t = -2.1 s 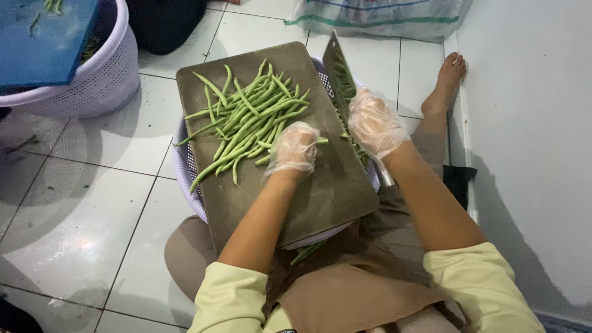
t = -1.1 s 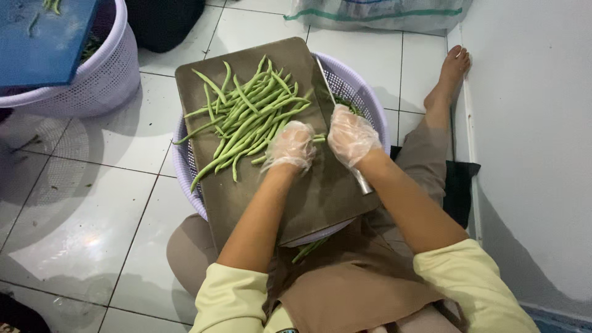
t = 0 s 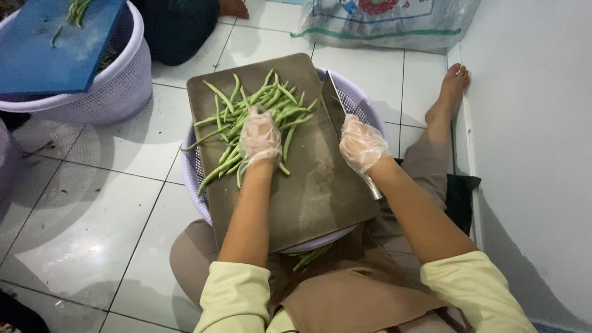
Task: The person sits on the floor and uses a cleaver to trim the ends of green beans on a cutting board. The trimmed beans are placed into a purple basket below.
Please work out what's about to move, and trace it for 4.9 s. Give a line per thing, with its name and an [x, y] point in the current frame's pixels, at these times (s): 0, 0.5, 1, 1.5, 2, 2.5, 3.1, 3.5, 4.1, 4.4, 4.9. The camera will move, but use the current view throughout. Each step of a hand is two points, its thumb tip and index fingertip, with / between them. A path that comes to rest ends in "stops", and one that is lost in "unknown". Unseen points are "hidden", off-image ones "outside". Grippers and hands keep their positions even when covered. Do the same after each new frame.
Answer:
steel cleaver: [336, 111] [347, 109] [350, 105] [338, 101] [352, 113] [345, 115] [340, 100] [333, 107] [348, 106] [350, 109] [340, 116]
large handful of green beans: [268, 135] [280, 130] [311, 151] [309, 157] [295, 136] [269, 156] [294, 156] [273, 135] [300, 134] [280, 159] [290, 157]
left hand: [268, 124]/[270, 107] [278, 132]/[282, 121] [316, 152]/[312, 159] [320, 151]/[322, 150] [306, 118]/[304, 115] [282, 129]/[286, 127] [296, 142]/[285, 134] [282, 127]/[283, 122] [305, 134]/[307, 125] [287, 162]/[296, 154] [299, 146]/[298, 152]
right hand: [348, 136]/[353, 129] [369, 133]/[370, 132] [366, 130]/[366, 128] [355, 129]/[358, 121] [364, 134]/[364, 136] [364, 142]/[364, 140] [357, 126]/[358, 123] [347, 132]/[348, 129] [363, 131]/[363, 130] [365, 133]/[365, 130] [357, 144]/[359, 140]

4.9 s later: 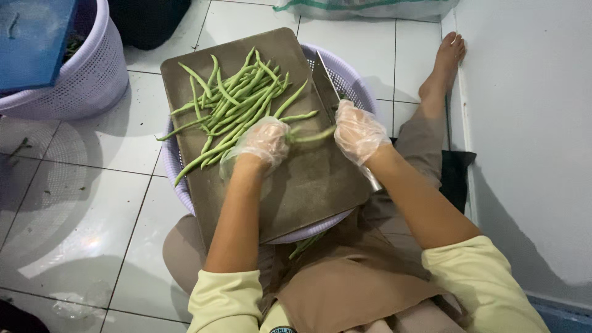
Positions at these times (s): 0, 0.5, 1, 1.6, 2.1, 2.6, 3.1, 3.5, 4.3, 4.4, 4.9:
steel cleaver: [327, 93] [340, 87] [327, 97] [333, 84] [339, 96] [328, 97] [331, 99] [328, 74] [336, 86] [330, 83] [323, 92]
large handful of green beans: [278, 141] [304, 153] [309, 151] [300, 134] [286, 119] [300, 140] [285, 119] [287, 129] [298, 140] [299, 141] [295, 137]
left hand: [286, 128]/[286, 134] [314, 141]/[311, 131] [321, 135]/[318, 131] [293, 135]/[296, 134] [300, 115]/[301, 105] [307, 121]/[307, 116] [285, 115]/[285, 113] [287, 134]/[286, 131] [313, 135]/[303, 124] [313, 135]/[305, 124] [310, 138]/[310, 130]
right hand: [346, 122]/[348, 118] [356, 121]/[356, 117] [348, 133]/[349, 130] [352, 118]/[352, 112] [355, 127]/[353, 123] [347, 131]/[348, 128] [355, 135]/[352, 132] [352, 110]/[353, 106] [352, 118]/[352, 112] [350, 117]/[350, 110] [341, 127]/[343, 122]

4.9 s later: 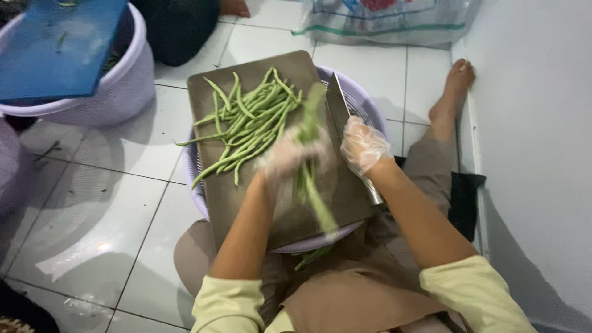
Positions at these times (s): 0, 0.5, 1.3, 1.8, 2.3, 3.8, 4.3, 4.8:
steel cleaver: [338, 111] [338, 111] [328, 111] [339, 110] [327, 119] [342, 120] [335, 115] [336, 113]
large handful of green beans: [309, 153] [263, 151] [296, 150] [296, 158] [253, 137] [297, 158] [298, 162] [300, 166]
left hand: [324, 154]/[324, 146] [265, 144]/[263, 148] [297, 146]/[299, 147] [312, 150]/[306, 140] [260, 134]/[257, 137] [309, 146]/[303, 142] [311, 149]/[305, 142] [308, 152]/[306, 151]
right hand: [354, 146]/[356, 140] [352, 144]/[357, 137] [349, 137]/[350, 138] [360, 142]/[360, 136] [342, 151]/[346, 145] [358, 149]/[359, 142] [357, 154]/[357, 149] [361, 155]/[359, 151]

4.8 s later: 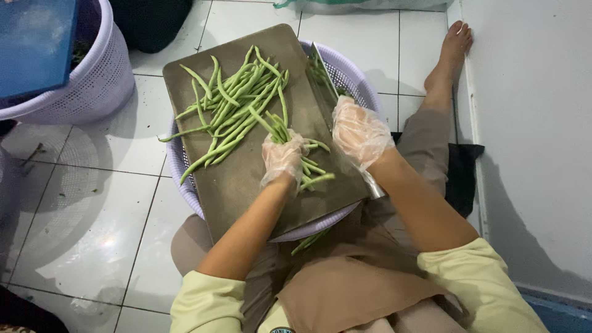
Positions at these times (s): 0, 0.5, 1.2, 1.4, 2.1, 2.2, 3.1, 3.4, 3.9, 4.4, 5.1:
steel cleaver: [324, 89] [321, 102] [334, 95] [321, 85] [334, 92] [335, 90] [324, 94] [324, 91] [328, 90] stops
large handful of green beans: [290, 148] [282, 135] [280, 144] [279, 143] [289, 125] [288, 133] [305, 177] [245, 142] [159, 156] [167, 298] hidden
left hand: [298, 134]/[295, 132] [294, 123]/[290, 123] [280, 151]/[277, 140] [277, 150]/[279, 139] [304, 122]/[297, 115] [302, 128]/[294, 120] [303, 181]/[304, 176] [262, 151]/[266, 143] [177, 157]/[181, 154] [168, 275]/[172, 276] [174, 124]/[176, 117]
right hand: [353, 132]/[351, 128] [339, 140]/[343, 134] [362, 131]/[361, 127] [346, 119]/[347, 110] [349, 130]/[348, 129] [353, 125]/[351, 122] [337, 127]/[339, 118] [342, 126]/[344, 123] [349, 124]/[350, 124] [355, 119]/[353, 114] [351, 127]/[351, 124]

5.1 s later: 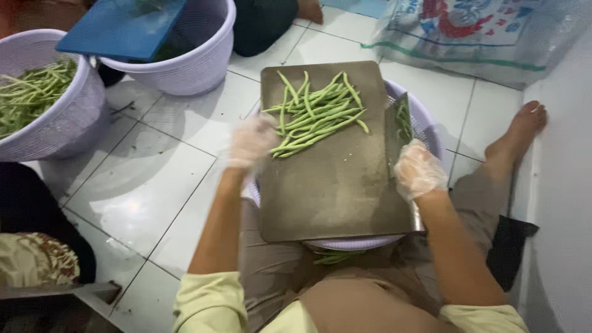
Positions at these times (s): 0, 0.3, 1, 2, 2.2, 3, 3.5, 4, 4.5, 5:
steel cleaver: [400, 135] [398, 135] [395, 137] [383, 140] [377, 141] [384, 139] [392, 142] stops
small bunch of green beans: hidden [296, 144] [337, 172] [346, 173] [343, 177] [331, 180] [353, 170] [353, 170] [357, 171] [357, 178]
left hand: [259, 125]/[261, 120] [281, 149]/[281, 147] [324, 169]/[326, 168] [360, 177]/[363, 175] [360, 176]/[362, 175] [320, 173]/[356, 166] [322, 168]/[336, 160] [320, 172]/[327, 157] [355, 175]/[360, 167] [362, 186]/[354, 163]
right hand: [409, 176]/[409, 173] [403, 178]/[404, 171] [403, 179]/[405, 172] [394, 174]/[397, 171] [387, 174]/[390, 166] [390, 180]/[396, 169] [403, 179]/[406, 168] [399, 178]/[405, 165] [402, 184]/[403, 172] [403, 182]/[404, 174]

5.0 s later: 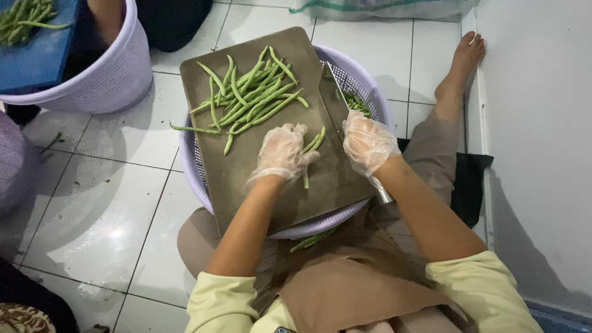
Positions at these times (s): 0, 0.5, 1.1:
left hand: [316, 156]/[303, 134] [305, 145]/[304, 145] [311, 153]/[312, 144]

